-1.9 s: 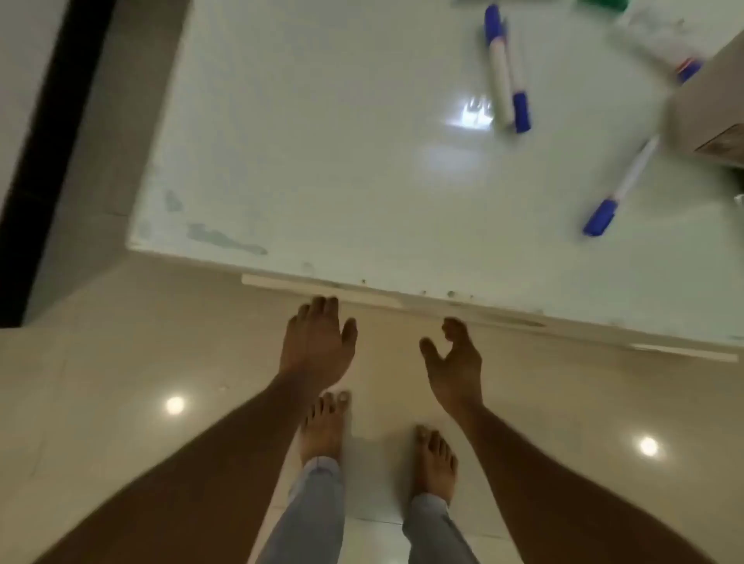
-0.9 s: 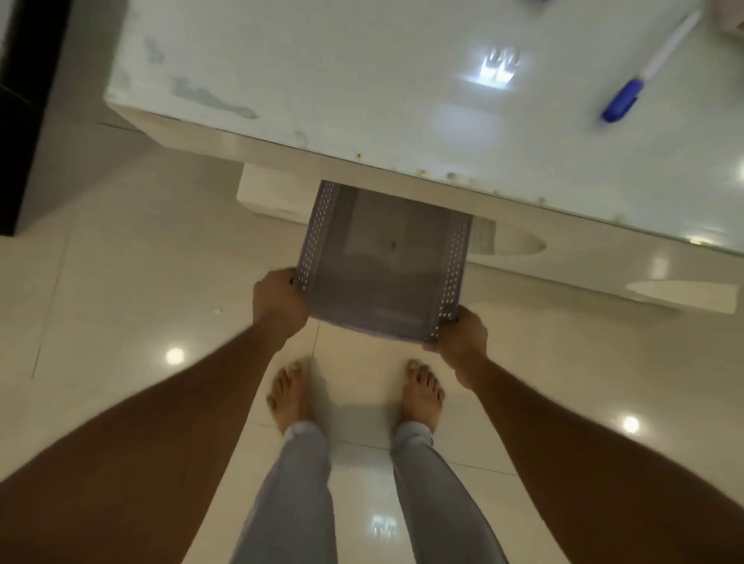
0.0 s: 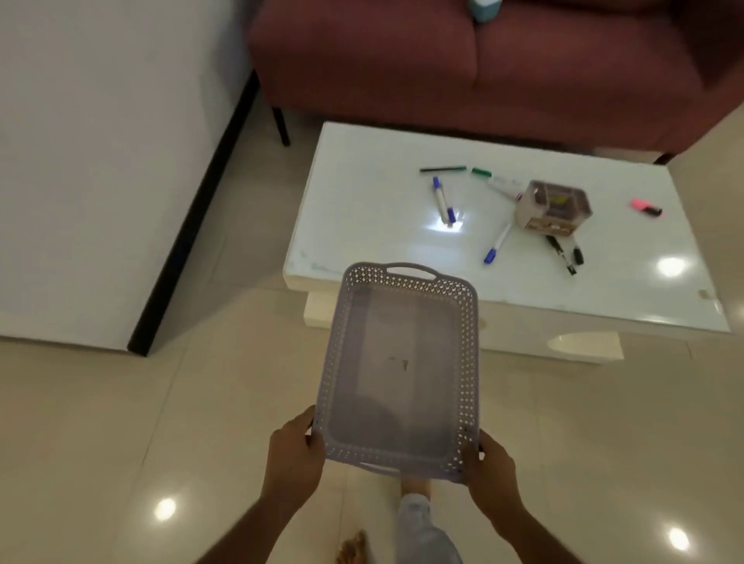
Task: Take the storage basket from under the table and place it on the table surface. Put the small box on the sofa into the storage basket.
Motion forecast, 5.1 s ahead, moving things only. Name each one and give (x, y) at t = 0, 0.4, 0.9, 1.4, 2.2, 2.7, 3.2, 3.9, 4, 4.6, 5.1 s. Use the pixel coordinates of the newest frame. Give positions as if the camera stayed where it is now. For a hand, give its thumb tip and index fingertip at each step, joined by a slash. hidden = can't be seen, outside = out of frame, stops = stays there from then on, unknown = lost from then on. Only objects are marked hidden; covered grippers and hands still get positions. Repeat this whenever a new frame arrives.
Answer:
gray perforated storage basket: (401, 370) (389, 208) (382, 185) (387, 187) (381, 171) stops
small pink box: hidden outside outside outside outside outside outside outside outside outside (396, 65)
teal box with pale blue lid: (485, 9) (485, 9) (485, 9) (485, 9) (485, 9) (485, 9) outside (467, 7) (453, 5) (434, 16) (428, 88)
left hand: (311, 434)/(331, 405) (314, 244)/(330, 241) (323, 204)/(334, 197) (294, 159)/(302, 163) outside outside outside outside outside outside (399, 55)/(403, 72)
right hand: (460, 431)/(453, 442) (443, 258)/(434, 261) (422, 216)/(418, 219) (401, 190)/(420, 190) (356, 4)/(370, 1) outside outside outside outside outside (433, 48)/(435, 71)

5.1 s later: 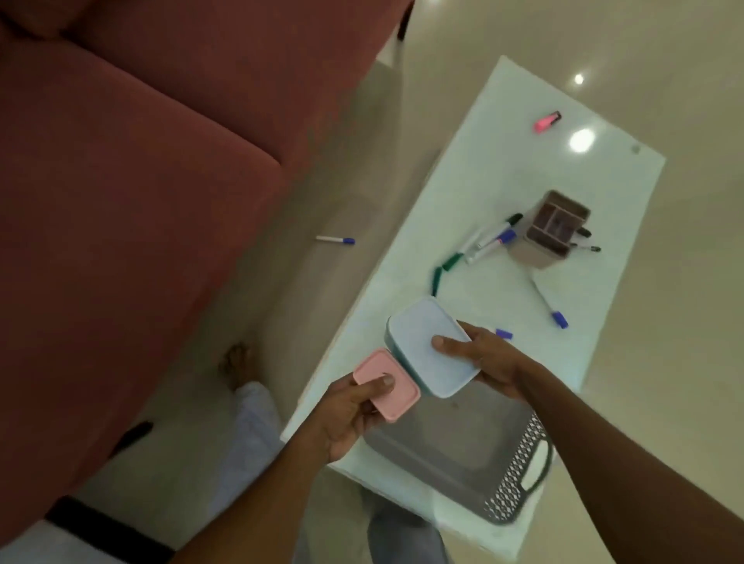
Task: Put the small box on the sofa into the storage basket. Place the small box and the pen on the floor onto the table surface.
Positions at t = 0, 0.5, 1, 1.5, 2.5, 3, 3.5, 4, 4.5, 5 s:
small pink box: (387, 385) (420, 435) (404, 421) (404, 424) (402, 428) (410, 434) stops
teal box with pale blue lid: (431, 347) (468, 391) (437, 369) (443, 373) (434, 383) stops
white marker with blue cap: (336, 240) (336, 240) (336, 240) (336, 240) (336, 240) (336, 240) (336, 240) (336, 240) (336, 240) (350, 248)
left hand: (392, 384)/(393, 373) (427, 437)/(408, 432) (412, 424)/(403, 427) (420, 446)/(396, 444) (418, 443)/(383, 423) (402, 437)/(387, 412) (243, 338)/(248, 315) (294, 257)/(301, 251) (340, 217)/(339, 216) (347, 244)/(342, 242)
right hand: (432, 342)/(426, 333) (480, 383)/(470, 383) (452, 373)/(439, 385) (464, 378)/(457, 388) (455, 393)/(449, 404) (443, 413)/(453, 399) (306, 322)/(314, 310) (316, 276)/(326, 277) (343, 237)/(347, 240) (352, 241)/(351, 251)

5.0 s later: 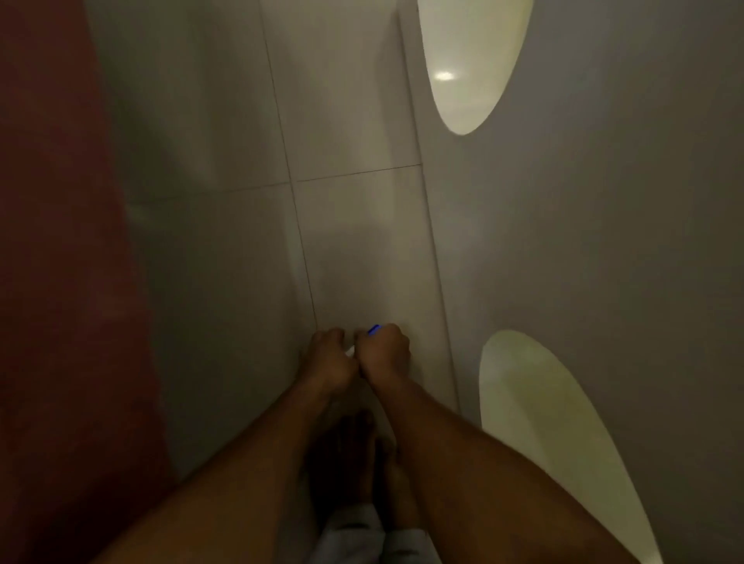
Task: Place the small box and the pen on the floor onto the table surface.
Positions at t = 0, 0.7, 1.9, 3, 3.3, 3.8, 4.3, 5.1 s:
white marker with blue cap: (363, 340) hidden hidden hidden hidden hidden outside outside

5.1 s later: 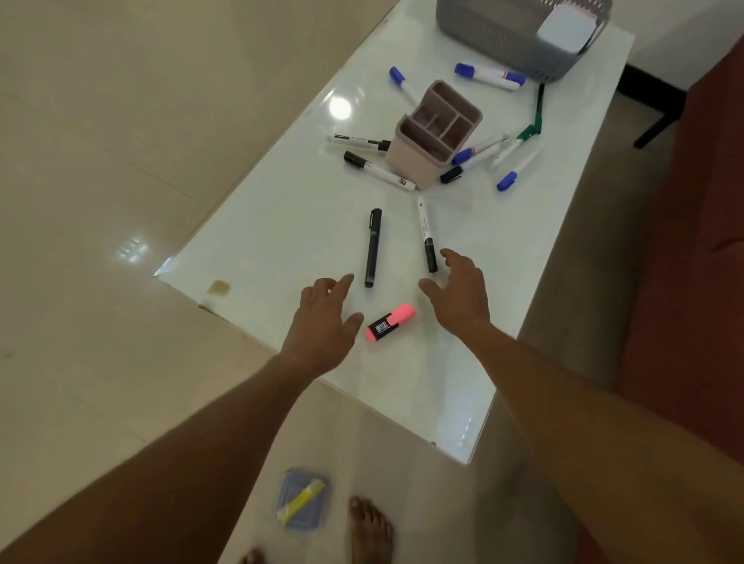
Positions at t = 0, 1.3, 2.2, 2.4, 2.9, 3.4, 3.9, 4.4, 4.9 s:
square box with slate-blue lid: (302, 500) (248, 521) outside outside outside outside outside outside outside
left hand: (357, 313)/(346, 275) (199, 547)/(209, 526) outside outside outside outside outside outside outside
right hand: (425, 281)/(443, 255) outside/(264, 483) outside outside outside outside outside (511, 9)/(514, 20) (540, 8)/(542, 5)

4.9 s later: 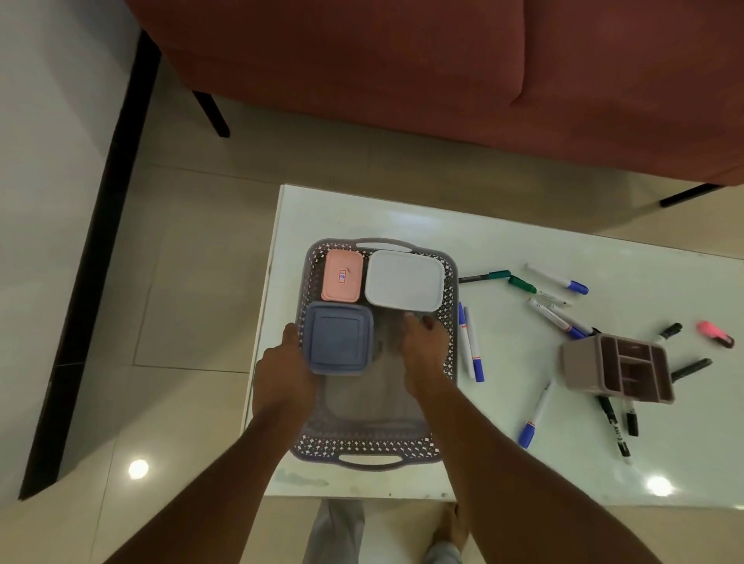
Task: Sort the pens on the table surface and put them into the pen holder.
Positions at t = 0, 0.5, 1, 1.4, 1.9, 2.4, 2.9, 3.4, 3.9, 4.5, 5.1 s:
mauve compartment pen holder: (618, 369) (618, 369) (618, 369) (618, 369) (618, 369) (618, 369) (623, 360) (570, 343) (566, 350) (597, 364) (597, 364)
white marker with blue cap: (465, 340) (465, 340) (465, 340) (465, 340) (494, 352) (525, 358) (627, 404) stops
white marker with blue cap: (474, 347) (474, 347) (474, 347) (474, 347) (492, 349) (517, 351) (571, 381) (571, 381) (547, 377) (522, 373) (588, 399)
white marker with blue cap: (536, 414) (536, 414) (536, 414) (524, 417) (534, 415) (557, 405) (580, 411) (609, 419) (609, 419) (576, 409) (642, 411)
left hand: (307, 360)/(296, 333) (299, 371)/(293, 337) (497, 471)/(504, 451) (496, 352)/(475, 326) (495, 364)/(484, 360) (504, 373)/(483, 366) (614, 376)/(618, 363) (551, 366)/(543, 342) (540, 374)/(536, 347) (515, 385)/(495, 380) (579, 386)/(558, 385)
right hand: (408, 319)/(405, 319) (385, 342)/(393, 335) (520, 450)/(517, 417) (548, 449)/(525, 425) (540, 441)/(531, 425) (576, 432)/(559, 415) (669, 370)/(665, 360) (611, 351)/(608, 338) (596, 354)/(595, 336) (547, 430)/(539, 409) (622, 407)/(619, 389)

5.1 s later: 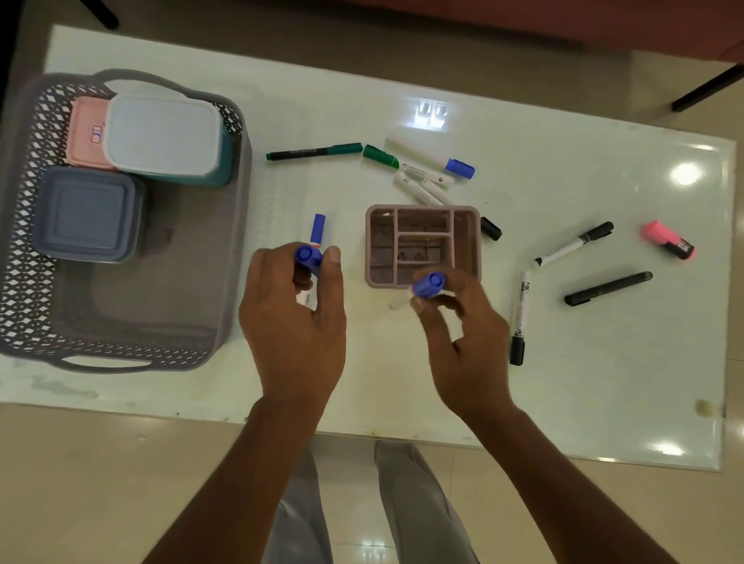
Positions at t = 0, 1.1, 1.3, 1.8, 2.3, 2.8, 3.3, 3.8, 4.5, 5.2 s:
white marker with blue cap: (315, 242) (315, 242) (311, 260) (373, 265) (369, 247) (372, 239) stops
white marker with blue cap: (308, 261) (365, 200) stops
white marker with blue cap: (420, 290) (377, 221) stops
thick white marker with black cap: (521, 317) (521, 317) (521, 317) (521, 317) (521, 317) (520, 315) (519, 313) (478, 224) (367, 256) (367, 256)
left hand: (326, 251)/(309, 255) (340, 246)/(338, 229) (326, 283)/(299, 273) (368, 299)/(363, 282) (398, 269)/(352, 219) (395, 285)/(335, 268) (425, 345)/(402, 329) (357, 279)/(344, 215) (408, 260)/(368, 203) (409, 251)/(386, 225)
right hand: (420, 295)/(427, 272) (440, 257)/(420, 232) (436, 308)/(423, 288) (367, 272)/(378, 251) (371, 255)/(371, 245) (470, 266)/(460, 252) (518, 335)/(520, 334) (496, 227)/(500, 205) (403, 251)/(395, 212) (486, 245)/(502, 201)

